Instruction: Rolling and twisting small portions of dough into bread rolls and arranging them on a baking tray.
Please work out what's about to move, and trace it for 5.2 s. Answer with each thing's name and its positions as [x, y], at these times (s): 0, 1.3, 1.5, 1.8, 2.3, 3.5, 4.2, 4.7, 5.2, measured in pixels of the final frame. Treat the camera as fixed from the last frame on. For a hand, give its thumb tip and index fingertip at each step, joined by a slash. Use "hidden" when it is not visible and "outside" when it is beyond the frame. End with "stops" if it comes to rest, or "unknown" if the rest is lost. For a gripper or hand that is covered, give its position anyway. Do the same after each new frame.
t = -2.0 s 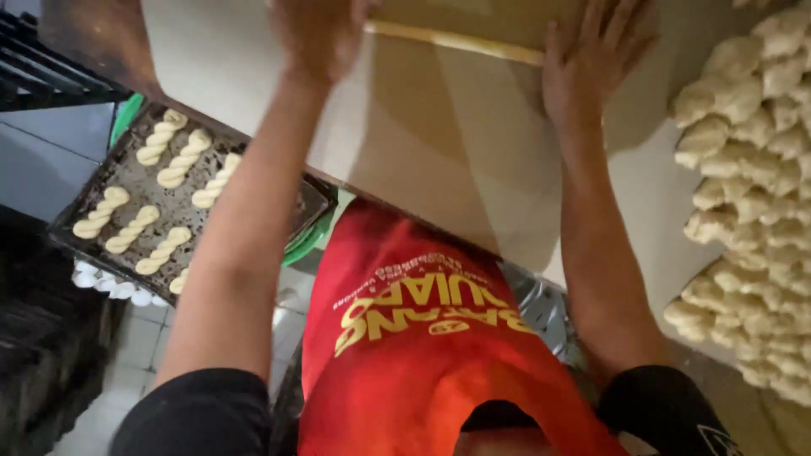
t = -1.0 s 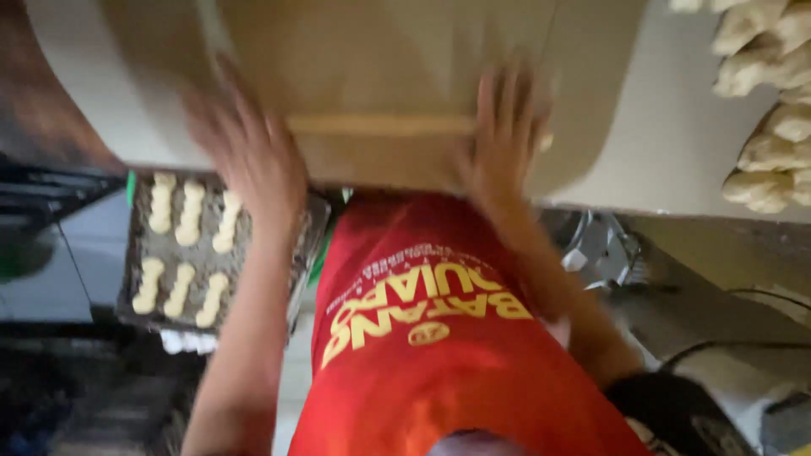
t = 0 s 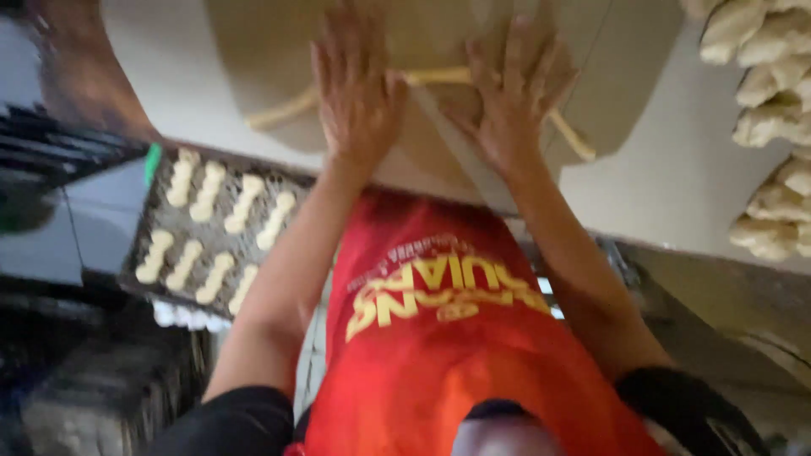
dough rope shaped into a twist: [428, 76] [428, 67] [428, 69] [428, 95] [442, 90] [425, 88] outside outside outside
left hand: [396, 85]/[380, 30] [400, 81]/[382, 28] [372, 82]/[348, 26] [326, 86]/[289, 29] [436, 122]/[430, 91] [362, 84]/[335, 91] outside outside outside
right hand: [453, 109]/[466, 49] [429, 117]/[459, 54] [455, 106]/[487, 40] [487, 114]/[529, 54] [601, 130]/[658, 106] [529, 29]/[536, 13] outside [450, 19]/outside outside

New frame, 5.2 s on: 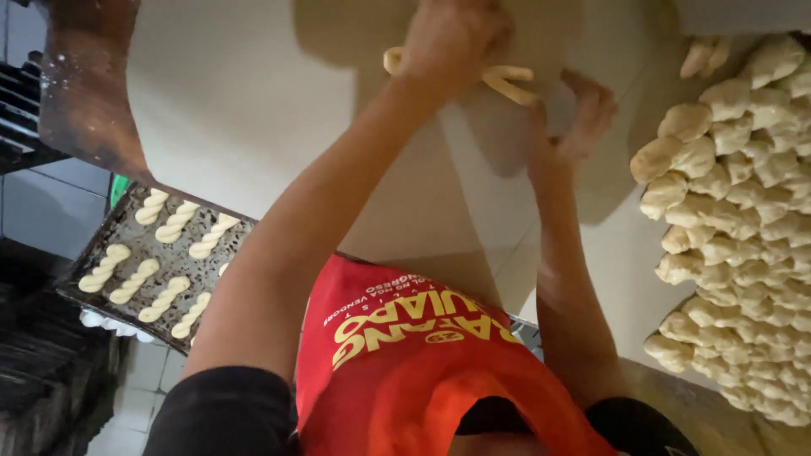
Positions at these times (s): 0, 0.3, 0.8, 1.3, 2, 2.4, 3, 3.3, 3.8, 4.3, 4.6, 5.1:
dough rope shaped into a twist: [463, 70] [472, 70] [472, 70] [462, 82] [239, 335] [231, 295] [231, 302] [235, 302] [184, 416] outside outside outside
dark worn baking tray: [165, 266] [165, 266] [165, 266] [165, 266] [165, 266] [165, 266] [183, 278] [170, 286] [101, 392] outside outside outside
left hand: [505, 52]/[498, 57] [529, 69]/[513, 60] [521, 58]/[515, 53] [404, 91]/[408, 48] [248, 332]/[229, 327] [230, 310]/[211, 307] [247, 348]/[228, 342] [287, 417]/[282, 406] outside outside outside outside
right hand: [535, 98]/[565, 71] [546, 94]/[555, 90] [526, 92]/[515, 69] [562, 73]/[565, 66] [297, 287]/[295, 281] [277, 252]/[281, 246] [287, 228]/[290, 219] [262, 283]/[235, 254] [205, 397]/[164, 379] outside outside outside

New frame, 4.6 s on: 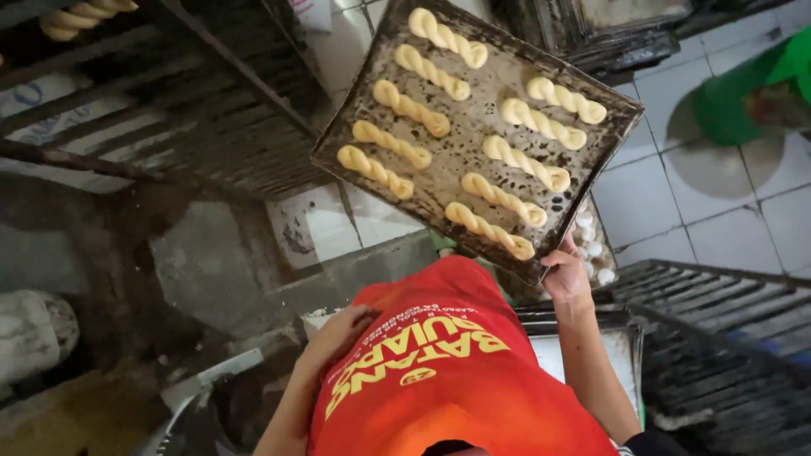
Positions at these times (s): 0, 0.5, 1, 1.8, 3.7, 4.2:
dough rope shaped into a twist: [489, 231] [513, 215] [478, 49] outside hidden hidden
dark worn baking tray: [476, 137] [472, 119] outside outside hidden hidden
left hand: [380, 318]/[384, 314] [420, 75]/[439, 53] [327, 117]/[334, 89] [358, 344]/[342, 347] [282, 421]/[281, 418] outside
right hand: [543, 263]/[554, 216] [578, 227]/[577, 174] [540, 62]/[533, 0] outside unknown

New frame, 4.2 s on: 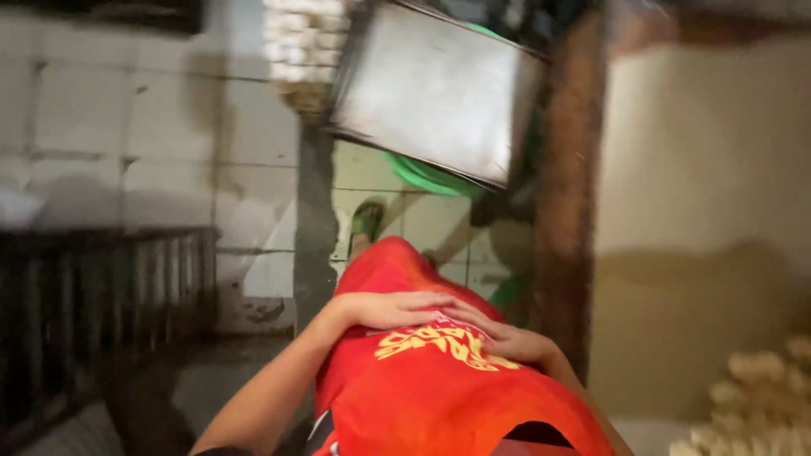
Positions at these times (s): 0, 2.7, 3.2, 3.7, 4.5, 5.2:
left hand: [424, 313]/[443, 301] [601, 246]/[593, 243] [649, 228]/[642, 228] [696, 293]/[675, 284] [701, 305]/[681, 296] [705, 336]/[686, 330]

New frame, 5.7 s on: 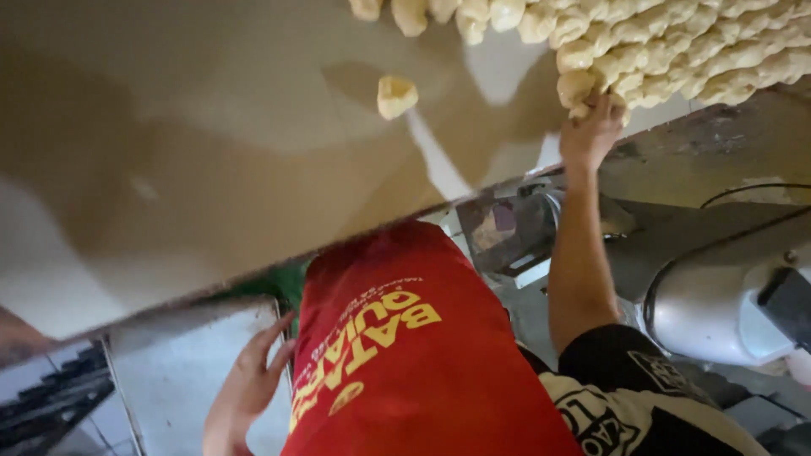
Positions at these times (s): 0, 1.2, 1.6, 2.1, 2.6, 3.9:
dough portion rolled into a rope: [397, 96] [397, 96] [397, 96] [397, 96] [397, 96] [255, 143]
small dough ball: [583, 111] [484, 86] stops
small dough ball: [575, 86] [573, 33] [564, 56] stops
small oblong dough piece: hidden hidden hidden outside [514, 48] [514, 48]
left hand: [294, 338]/[292, 312] [316, 283]/[313, 255] [329, 275]/[327, 250] [325, 278]/[320, 259] [332, 276]/[325, 250] [275, 401]/[277, 381]
right hand: [585, 126]/[600, 104] [577, 51]/[587, 35] [552, 53]/[568, 50] outside [572, 5]/outside [176, 206]/[145, 146]

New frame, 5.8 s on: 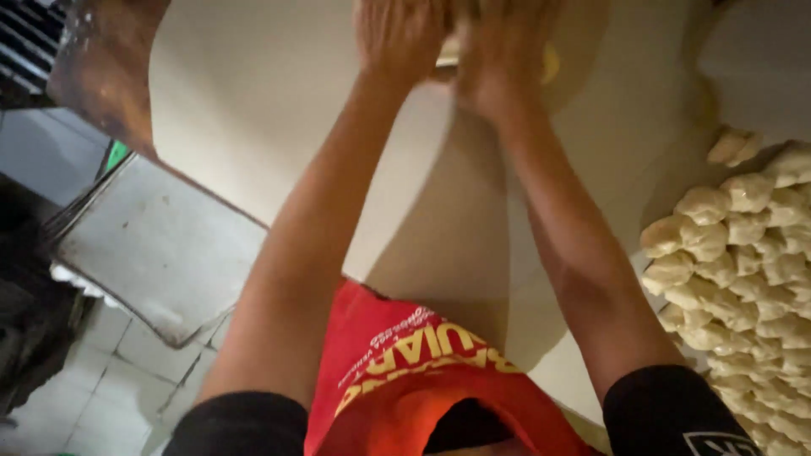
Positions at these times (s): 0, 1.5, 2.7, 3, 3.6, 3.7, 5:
dough portion rolled into a rope: [469, 56] [404, 246] [413, 195] [386, 240] [430, 202] [429, 205] [420, 210]
left hand: [442, 23]/[435, 14] [367, 291]/[386, 263] [404, 174]/[404, 166] [352, 210]/[337, 173] [331, 153]/[340, 160] [333, 170]/[339, 165] unknown
right hand: [429, 82]/[464, 13] [587, 324]/[623, 322] [437, 153]/[455, 150] [431, 227]/[479, 195] unknown

